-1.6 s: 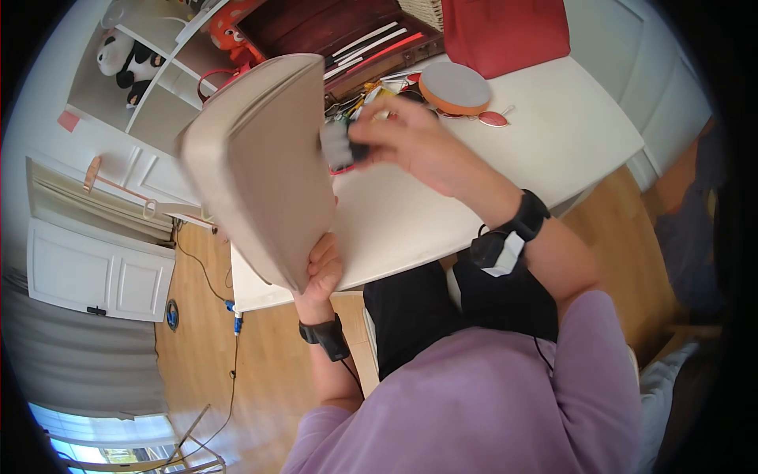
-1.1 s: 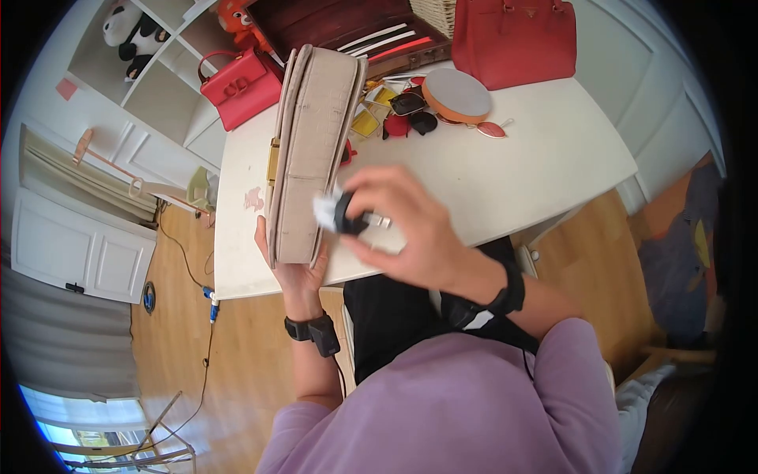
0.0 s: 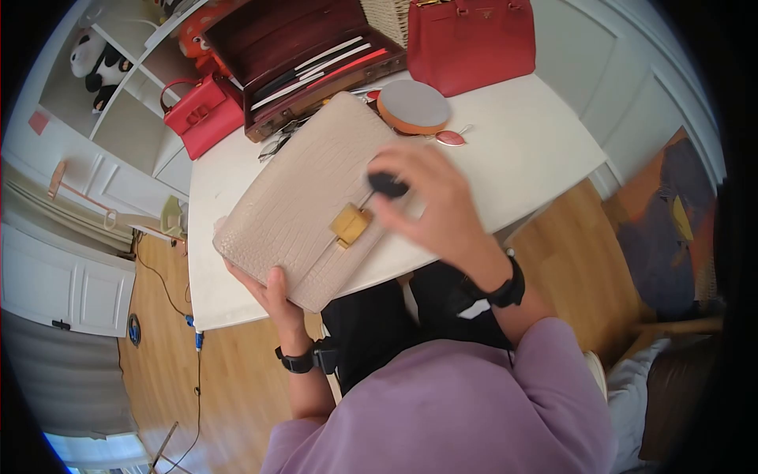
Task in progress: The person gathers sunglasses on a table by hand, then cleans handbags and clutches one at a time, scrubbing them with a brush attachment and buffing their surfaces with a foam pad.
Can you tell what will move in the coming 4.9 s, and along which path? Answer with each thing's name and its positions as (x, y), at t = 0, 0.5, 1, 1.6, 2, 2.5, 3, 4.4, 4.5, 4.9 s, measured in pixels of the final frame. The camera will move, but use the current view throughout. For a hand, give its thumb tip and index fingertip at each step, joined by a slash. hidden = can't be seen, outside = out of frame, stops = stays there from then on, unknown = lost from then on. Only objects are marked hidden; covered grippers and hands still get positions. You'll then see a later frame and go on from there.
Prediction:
beige textured clutch with gold clasp: (310, 201) (298, 205) (281, 207) (291, 209) (312, 202) (288, 231) (272, 221) (269, 229) (271, 225) (277, 222)
small black brush attachment with white bristles: (386, 185) (482, 139) (386, 147) stops
round orange and gray foam pad: (413, 108) (413, 108) (403, 104) (390, 50) (205, 280) (299, 172) (317, 219) (372, 188) (319, 303) (433, 129)
left hand: (274, 271)/(224, 237) (248, 278)/(218, 252) (250, 276)/(203, 262) (266, 278)/(226, 263) (303, 272)/(238, 255) (271, 285)/(225, 249) (234, 272)/(194, 250) (234, 263)/(212, 241) (231, 260)/(219, 238) (214, 264)/(221, 238)
right hand: (386, 204)/(383, 176) (482, 150)/(482, 126) (402, 142)/(385, 104) (414, 90)/(381, 45) (256, 294)/(206, 288) (351, 199)/(290, 188) (354, 238)/(335, 219) (379, 232)/(379, 192) (337, 314)/(322, 290) (431, 152)/(433, 133)

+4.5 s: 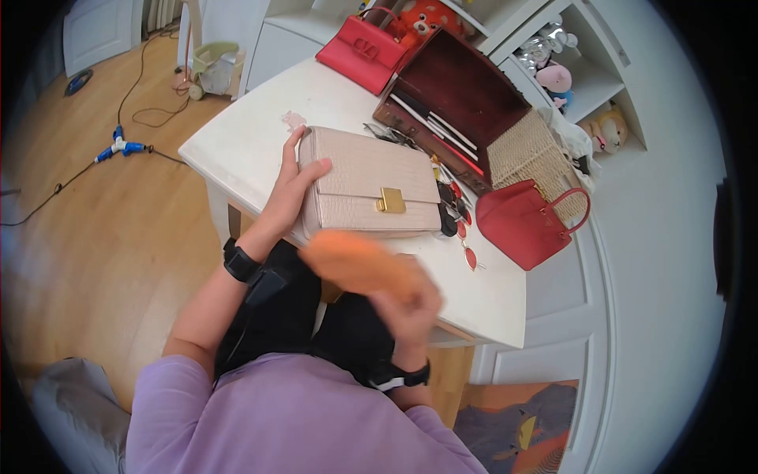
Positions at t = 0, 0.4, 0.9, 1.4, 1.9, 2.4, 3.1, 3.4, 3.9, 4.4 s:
beige textured clutch with gold clasp: (370, 182) (376, 186) (371, 175) (375, 192) (367, 194) (387, 203) (412, 209) (422, 214) (418, 267) (413, 269)
round orange and gray foam pad: (358, 265) (494, 250) (299, 266) (468, 224) (437, 193) (463, 189) (484, 202) (420, 185) (407, 257) (406, 254)
left hand: (324, 162)/(309, 133) (313, 147)/(308, 134) (309, 142)/(303, 138) (327, 168)/(315, 133) (329, 179)/(309, 127) (354, 221)/(331, 131) (378, 241)/(368, 171) (378, 243)/(368, 171) (363, 266)/(367, 234) (356, 267)/(368, 239)
right hand: (380, 287)/(393, 263) (494, 260)/(499, 253) (332, 290)/(333, 270) (451, 250)/(468, 241) (435, 229)/(428, 190) (462, 222)/(460, 171) (477, 229)/(489, 189) (425, 220)/(428, 179) (425, 278)/(429, 245) (419, 283)/(412, 242)

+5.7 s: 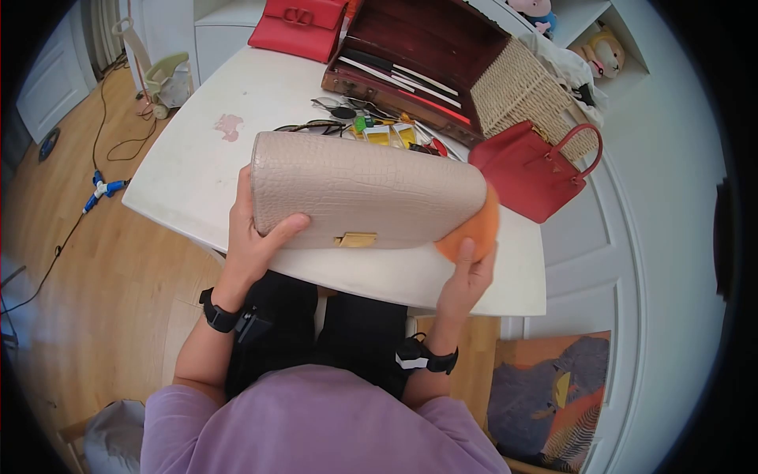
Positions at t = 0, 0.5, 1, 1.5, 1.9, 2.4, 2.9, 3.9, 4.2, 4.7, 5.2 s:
beige textured clutch with gold clasp: (367, 192) (362, 188) (373, 198) (373, 201) (429, 192) (445, 197) (443, 189) (338, 134) (363, 165) (385, 180) (377, 192)
round orange and gray foam pad: (470, 219) (457, 200) (448, 173) (540, 219) (562, 208) (561, 191) (554, 166) (431, 291) (410, 269) (512, 240) (514, 232)
left hand: (306, 218)/(275, 166) (310, 216)/(274, 161) (325, 249)/(297, 161) (311, 260)/(212, 137) (382, 236)/(308, 92) (421, 218)/(368, 68) (426, 189)/(410, 58) (257, 88)/(259, 91) (263, 143)/(276, 135) (291, 199)/(292, 148) (310, 218)/(307, 162)
right hand: (470, 240)/(473, 226) (424, 235)/(440, 206) (428, 220)/(436, 174) (485, 264)/(539, 227) (536, 246)/(578, 199) (528, 234)/(546, 192) (535, 202)/(549, 158) (431, 310)/(455, 281) (411, 272)/(440, 258) (517, 246)/(528, 244) (492, 259)/(526, 240)

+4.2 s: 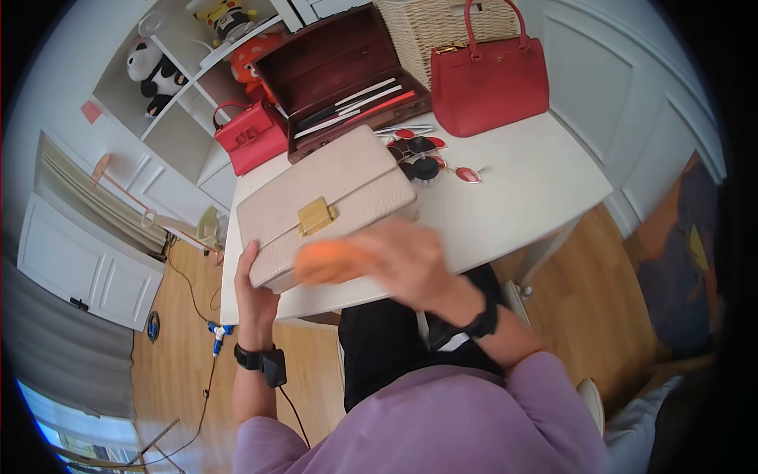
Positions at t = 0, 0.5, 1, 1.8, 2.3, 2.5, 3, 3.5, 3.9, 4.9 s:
beige textured clutch with gold clasp: (326, 206) (353, 202) (356, 213) (355, 206) (357, 227) (369, 225) (385, 280) (387, 275) (393, 264) (336, 218)
round orange and gray foam pad: (346, 260) (457, 165) (436, 162) (502, 163) (420, 192) (412, 154) (405, 219) (433, 200) (469, 184) (436, 193)
left hand: (250, 244)/(265, 231) (288, 262)/(283, 229) (314, 264)/(300, 229) (311, 259)/(300, 232) (334, 271)/(301, 235) (340, 276)/(306, 241) (348, 298)/(329, 287) (351, 299)/(333, 282) (342, 291)/(309, 262) (291, 268)/(279, 252)
right hand: (360, 259)/(357, 239) (462, 166)/(479, 153) (446, 197)/(448, 159) (500, 181)/(508, 164) (447, 199)/(457, 172) (436, 193)/(434, 164) (425, 249)/(399, 226) (451, 221)/(425, 196) (481, 201)/(479, 168) (449, 218)/(445, 177)

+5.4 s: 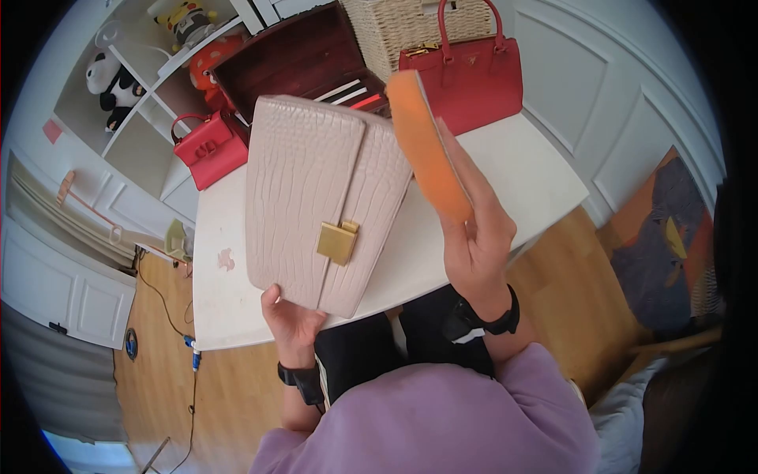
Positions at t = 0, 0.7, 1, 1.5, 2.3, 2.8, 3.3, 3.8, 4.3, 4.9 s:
beige textured clutch with gold clasp: (322, 201) (260, 167) (275, 176) (318, 164) (317, 183) (302, 207) (345, 228) (351, 245) (332, 243) (321, 228)
round orange and gray foam pad: (429, 147) (363, 271) (390, 211) (417, 206) (400, 226) (462, 204) (446, 162) (471, 165) (364, 195) (331, 214)
left hand: (273, 288)/(294, 249) (256, 269)/(283, 231) (296, 292)/(286, 250) (342, 289)/(258, 269) (307, 239)/(327, 212) (302, 277)/(306, 240) (347, 327)/(320, 269) (300, 306)/(282, 254) (316, 286)/(270, 235) (296, 271)/(268, 239)
right hand: (440, 195)/(449, 143) (402, 295)/(379, 279) (399, 246)/(399, 202) (404, 226)/(412, 184) (411, 272)/(386, 264) (473, 208)/(473, 192) (449, 200)/(446, 167) (482, 201)/(487, 159) (385, 236)/(342, 210) (348, 256)/(316, 251)

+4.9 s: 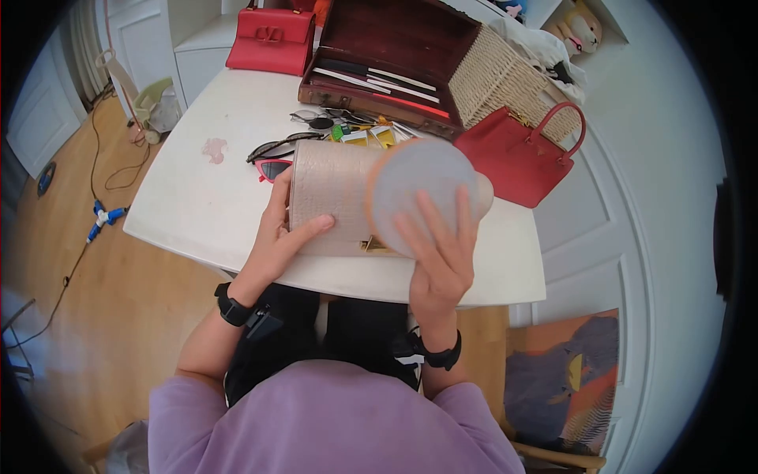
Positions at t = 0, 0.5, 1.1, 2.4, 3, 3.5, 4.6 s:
beige textured clutch with gold clasp: (379, 197) (362, 190) (360, 186) (353, 189) (356, 190) (357, 188) (377, 237)
round orange and gray foam pad: (422, 198) (375, 256) (347, 179) (407, 245) (441, 227) (384, 230) (456, 199)
left hand: (330, 220)/(307, 167) (297, 197)/(283, 165) (262, 200)/(265, 171) (299, 194)/(268, 152) (301, 197)/(268, 153) (307, 203)/(268, 152) (326, 267)/(316, 209)
right hand: (404, 242)/(383, 219) (384, 289)/(357, 278) (349, 223)/(326, 193) (406, 279)/(403, 243) (414, 247)/(440, 206) (363, 254)/(375, 214) (434, 235)/(438, 190)

